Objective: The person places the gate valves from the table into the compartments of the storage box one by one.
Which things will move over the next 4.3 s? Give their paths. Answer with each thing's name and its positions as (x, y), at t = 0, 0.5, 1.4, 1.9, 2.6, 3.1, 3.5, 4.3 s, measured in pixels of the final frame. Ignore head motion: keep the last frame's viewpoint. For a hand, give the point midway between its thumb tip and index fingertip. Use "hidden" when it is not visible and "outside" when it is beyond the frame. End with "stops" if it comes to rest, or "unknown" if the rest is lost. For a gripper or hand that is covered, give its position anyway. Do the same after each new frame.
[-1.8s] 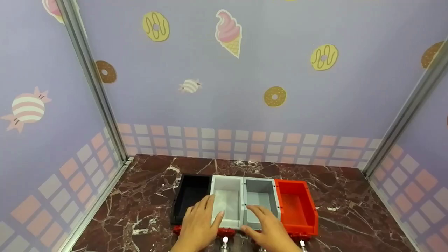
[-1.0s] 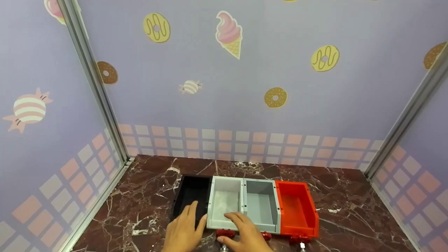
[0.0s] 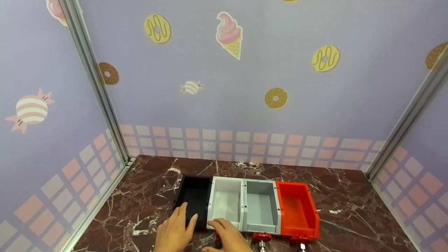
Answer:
left hand: (190, 206) (188, 205) (181, 201) (177, 201) (176, 200) (175, 199) (174, 200) (174, 204)
right hand: (202, 232) (197, 233) (188, 236) (185, 237) (179, 238) (175, 238) (174, 236) (174, 234)

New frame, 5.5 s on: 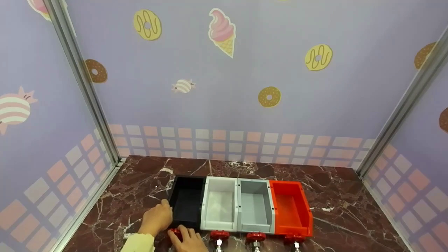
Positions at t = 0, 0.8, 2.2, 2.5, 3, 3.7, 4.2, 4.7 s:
silver gate valve with red handwheel: (174, 243) (175, 241) (181, 232) (182, 230) (183, 225) (184, 220) (184, 217) (183, 215)
right hand: (166, 238) (171, 234) (175, 230) (179, 227) (182, 222) (183, 217) (184, 214) (183, 211)

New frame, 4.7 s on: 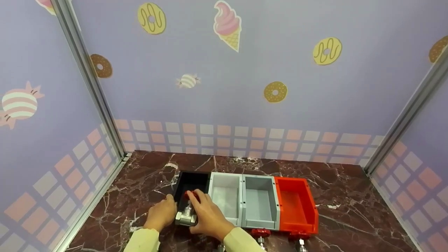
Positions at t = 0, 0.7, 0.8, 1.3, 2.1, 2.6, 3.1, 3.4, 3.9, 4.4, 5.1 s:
silver gate valve with red handwheel: (188, 210) (188, 206) (188, 206) (189, 202) stops
right hand: (187, 206) (188, 204) (188, 203) (188, 199) (190, 195) (191, 193) (191, 193) (190, 194) (190, 193) (190, 194) (187, 196)

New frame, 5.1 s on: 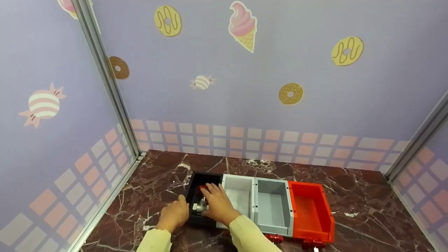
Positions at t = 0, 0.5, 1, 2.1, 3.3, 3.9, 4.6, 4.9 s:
left hand: (184, 201) (185, 195) (193, 190) (214, 196) (218, 200) stops
right hand: (199, 198) (205, 197) (210, 197) (218, 201) (222, 218) (224, 223) (226, 232) (225, 233)

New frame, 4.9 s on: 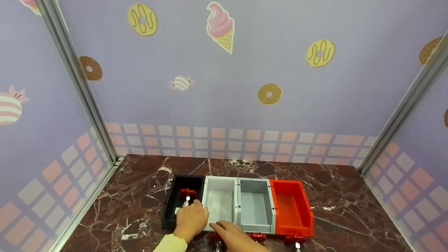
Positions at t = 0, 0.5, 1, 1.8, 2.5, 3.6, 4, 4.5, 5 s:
right hand: (208, 236) (210, 236) (211, 241) (209, 241) (206, 242) (210, 247) (212, 244) stops

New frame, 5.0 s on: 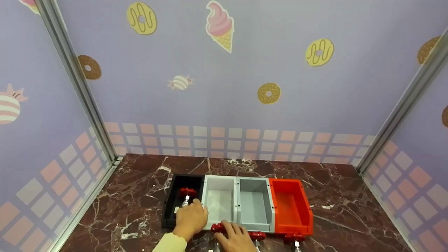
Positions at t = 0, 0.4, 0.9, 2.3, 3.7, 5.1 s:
silver gate valve with red handwheel: (219, 240) (219, 238) (220, 235) (221, 227) (221, 216) (221, 211)
right hand: (212, 241) (214, 234) (217, 229) (218, 223) (220, 213) (221, 207)

